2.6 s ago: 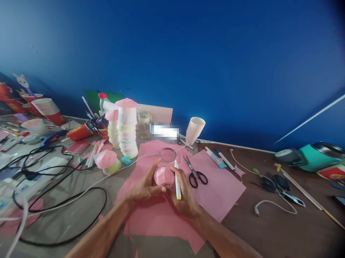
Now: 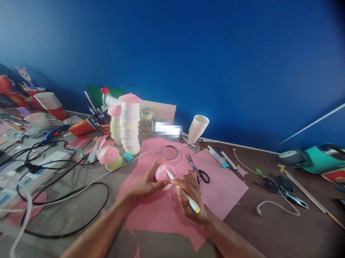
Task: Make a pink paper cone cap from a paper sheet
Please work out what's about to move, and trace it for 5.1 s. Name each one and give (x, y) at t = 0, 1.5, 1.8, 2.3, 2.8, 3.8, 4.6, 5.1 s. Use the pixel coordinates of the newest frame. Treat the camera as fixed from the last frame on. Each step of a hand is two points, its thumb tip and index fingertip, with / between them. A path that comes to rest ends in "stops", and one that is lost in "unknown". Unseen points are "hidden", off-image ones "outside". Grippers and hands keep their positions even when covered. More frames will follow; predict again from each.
white marker with yellow end: (184, 191) (183, 191) (183, 191) (184, 191) (184, 192) (183, 195) (180, 194) (179, 197)
right hand: (180, 188)/(172, 184) (180, 187)/(171, 184) (180, 188)/(171, 183) (181, 188)/(171, 183) (180, 188)/(171, 184) (179, 192)/(170, 186) (175, 191)/(167, 186) (173, 194)/(166, 189)

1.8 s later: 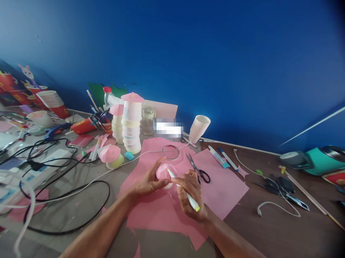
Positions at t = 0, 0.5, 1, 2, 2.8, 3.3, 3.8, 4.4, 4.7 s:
white marker with yellow end: (184, 190) (185, 190) (185, 191) (184, 193) (181, 193) (180, 196) (183, 198) (186, 195) (183, 198)
right hand: (181, 187)/(172, 182) (182, 187)/(172, 182) (181, 187)/(172, 183) (180, 191)/(171, 184) (176, 190)/(168, 185) (174, 193)/(167, 188) (177, 194)/(170, 189) (184, 194)/(170, 182) (181, 196)/(168, 185)

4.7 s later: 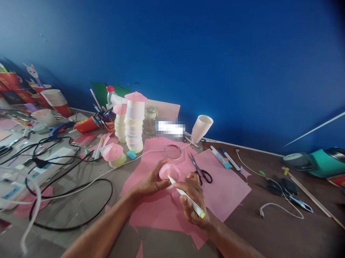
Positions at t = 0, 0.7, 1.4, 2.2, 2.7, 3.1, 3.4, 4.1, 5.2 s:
right hand: (184, 195)/(171, 184) (184, 197)/(171, 184) (183, 198)/(170, 187) (181, 193)/(173, 189) (179, 194)/(170, 191) (181, 195)/(173, 191) (180, 194)/(172, 191) (178, 191)/(171, 189) (183, 188)/(178, 182)

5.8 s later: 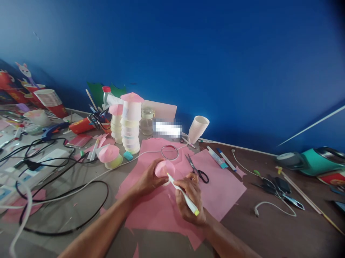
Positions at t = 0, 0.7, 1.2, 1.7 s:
white marker with yellow end: (183, 194) (189, 179) (186, 180) (188, 175)
right hand: (179, 189)/(174, 186) (180, 179)/(183, 165) (178, 181)/(181, 166) (180, 174)/(182, 163)

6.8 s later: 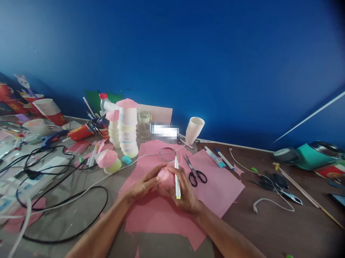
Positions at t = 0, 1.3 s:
left hand: (161, 178)/(167, 165) (165, 193)/(167, 164)

